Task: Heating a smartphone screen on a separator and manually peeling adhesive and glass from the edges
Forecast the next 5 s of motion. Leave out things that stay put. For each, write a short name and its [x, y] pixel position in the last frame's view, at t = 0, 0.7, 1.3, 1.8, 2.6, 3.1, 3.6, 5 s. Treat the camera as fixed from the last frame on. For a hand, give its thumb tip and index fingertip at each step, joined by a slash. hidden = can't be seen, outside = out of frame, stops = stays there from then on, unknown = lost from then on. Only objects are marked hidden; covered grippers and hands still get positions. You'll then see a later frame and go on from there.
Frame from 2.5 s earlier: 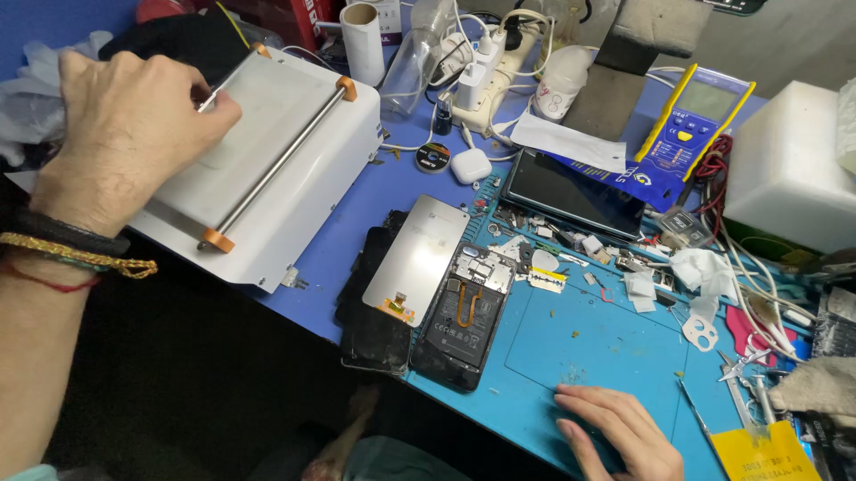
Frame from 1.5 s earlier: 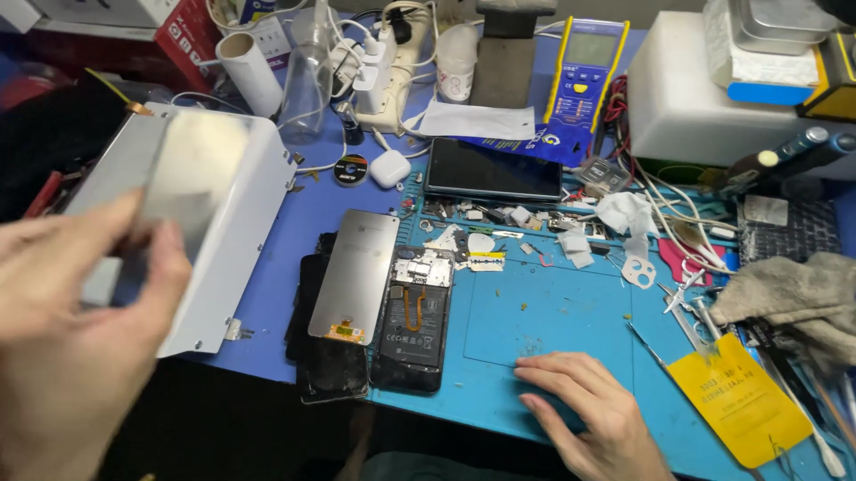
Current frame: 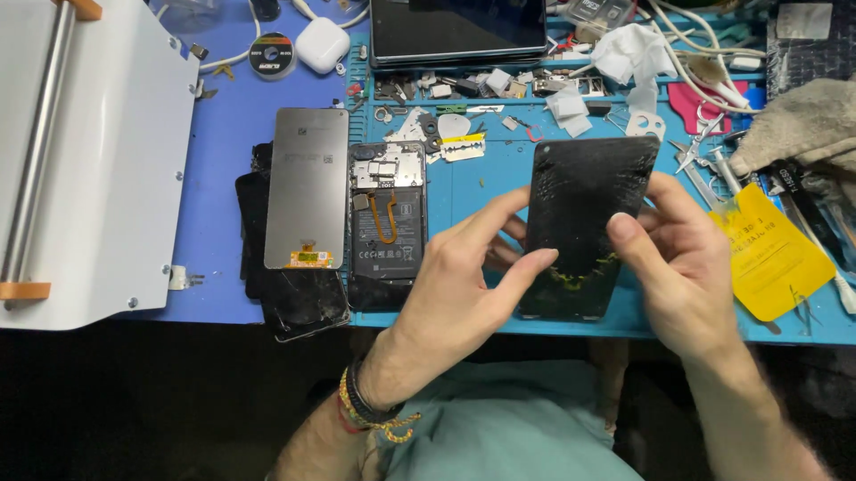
left hand: [551, 255]/[546, 198] [541, 269]/[533, 204] [601, 177]/[590, 176] [597, 176]/[589, 174] [593, 177]/[584, 176] [591, 181]/[567, 193] [592, 181]/[572, 190] [592, 179]/[555, 197]
right hand: [614, 222]/[608, 183] [589, 213]/[618, 173] [703, 180]/[660, 150] [660, 161]/[656, 155] [650, 159]/[648, 152] [654, 167]/[651, 156] [659, 163]/[654, 155] [657, 158]/[652, 154]

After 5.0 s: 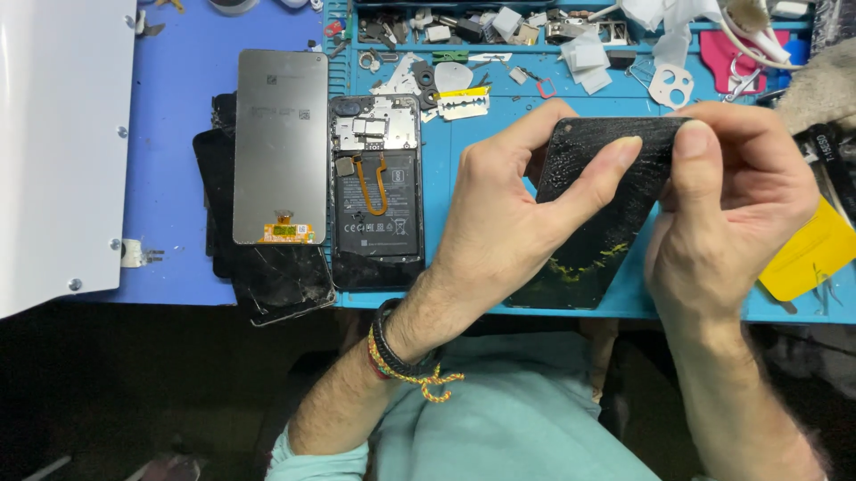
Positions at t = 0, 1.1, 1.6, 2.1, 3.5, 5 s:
right hand: [699, 128]/[688, 121] [700, 122]/[684, 125] [689, 148]/[689, 124] [699, 142]/[691, 124] [712, 148]/[697, 142] [737, 149]/[696, 141]

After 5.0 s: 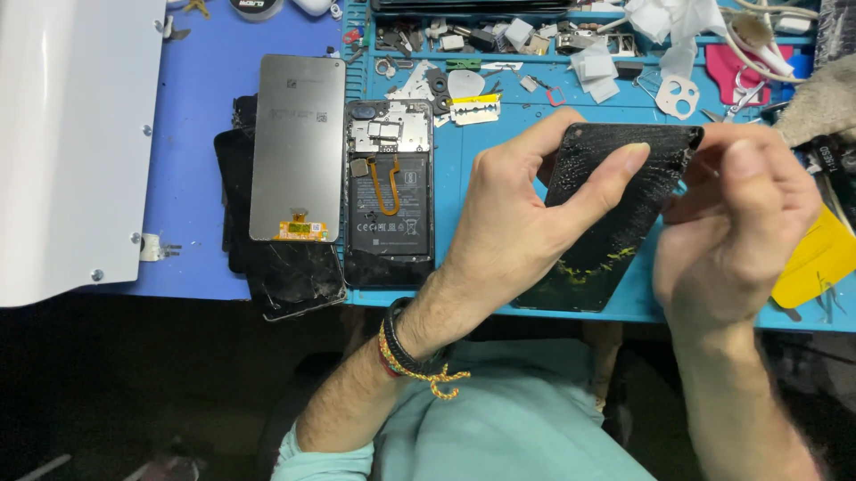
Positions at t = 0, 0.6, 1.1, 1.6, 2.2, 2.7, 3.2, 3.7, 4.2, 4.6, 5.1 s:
left hand: [635, 161]/[603, 175] [635, 158]/[599, 176] [633, 160]/[594, 173] [638, 165]/[598, 177] [638, 163]/[593, 183] [641, 164]/[609, 180] [635, 163]/[607, 177] [658, 143]/[624, 58] [716, 139]/[692, 145] [745, 160]/[694, 143] [736, 171]/[690, 142]
right hand: [740, 155]/[700, 148] [700, 136]/[688, 144] [696, 128]/[684, 140] [741, 152]/[695, 150] [680, 174]/[689, 157] [696, 138]/[685, 150] [660, 163]/[694, 150] [660, 180]/[664, 165] [665, 181]/[664, 174] [669, 186]/[657, 188] [675, 185]/[666, 190]

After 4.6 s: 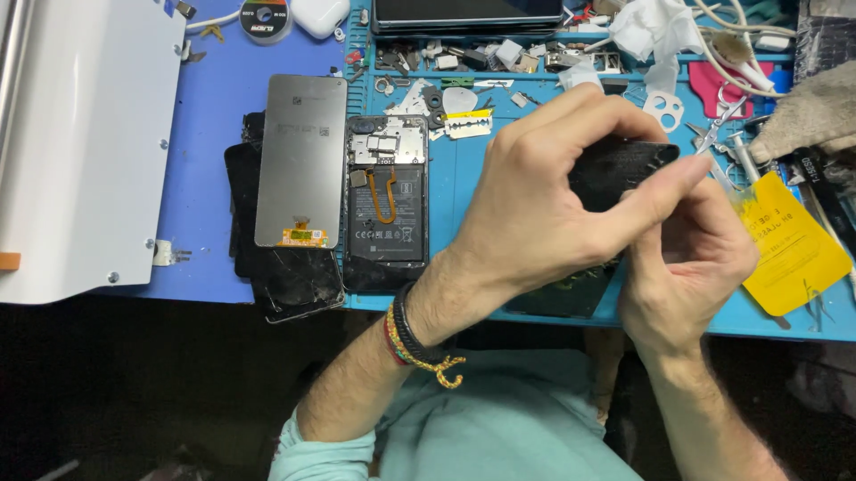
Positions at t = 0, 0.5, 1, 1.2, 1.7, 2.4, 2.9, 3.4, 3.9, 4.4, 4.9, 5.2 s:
left hand: [695, 168]/[654, 154] [687, 178]/[653, 153] [643, 150]/[651, 151] [694, 171]/[646, 155] [644, 144]/[641, 158] [639, 145]/[647, 156] [645, 148]/[643, 159] [658, 154]/[655, 158] [683, 167]/[664, 156] [633, 146]/[676, 127] [648, 144]/[652, 155] [673, 159]/[659, 157]
right hand: [644, 195]/[635, 197] [650, 193]/[645, 199] [644, 192]/[645, 177] [655, 193]/[647, 192] [639, 194]/[645, 177] [643, 200]/[651, 181] [638, 194]/[641, 171] [641, 194]/[645, 176] [654, 196]/[649, 185] [645, 196]/[657, 193] [640, 199]/[649, 180] [648, 199]/[649, 181]

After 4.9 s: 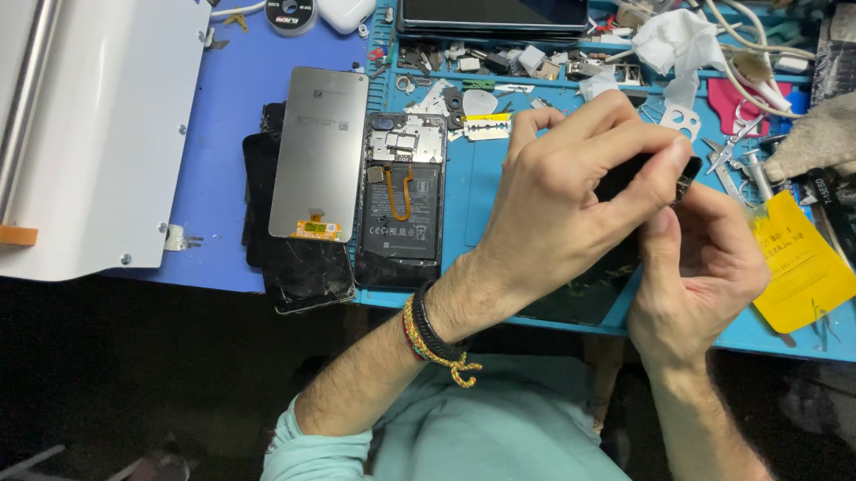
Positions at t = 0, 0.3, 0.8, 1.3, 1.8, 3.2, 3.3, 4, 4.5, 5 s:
left hand: [680, 152]/[681, 164] [704, 168]/[689, 166] [715, 174]/[684, 156] [650, 147]/[690, 151] [666, 151]/[662, 163] [669, 162]/[664, 165] [675, 166]/[669, 165] [660, 159]/[667, 159] [684, 158]/[657, 170] [711, 169]/[670, 167]

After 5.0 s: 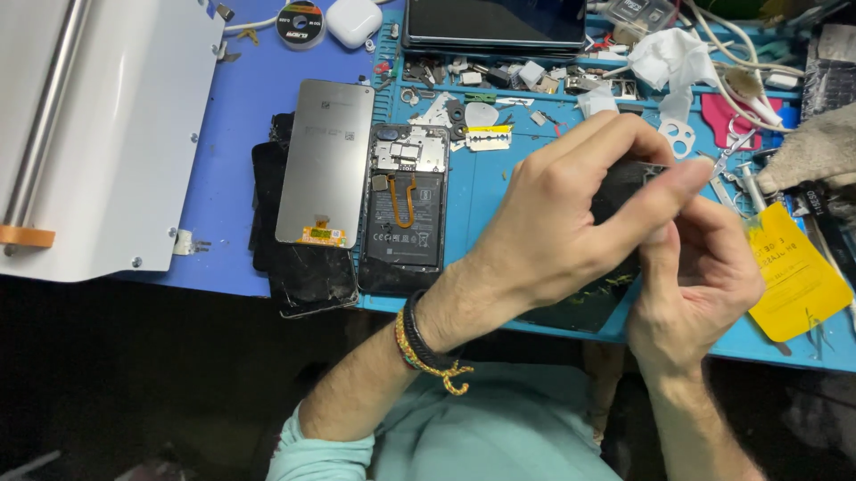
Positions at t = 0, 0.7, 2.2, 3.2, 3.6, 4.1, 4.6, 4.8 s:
left hand: [695, 179]/[659, 178] [651, 158]/[670, 155] [624, 148]/[646, 148] [658, 174]/[630, 184] [626, 168]/[651, 175] [667, 194]/[632, 196] [650, 204]/[652, 109] [684, 206]/[622, 151]
right hand: [665, 219]/[668, 198] [662, 219]/[672, 211] [649, 205]/[652, 188] [651, 215]/[655, 207] [654, 224]/[661, 206] [657, 228]/[663, 216] [660, 228]/[668, 217] [662, 224]/[661, 215]

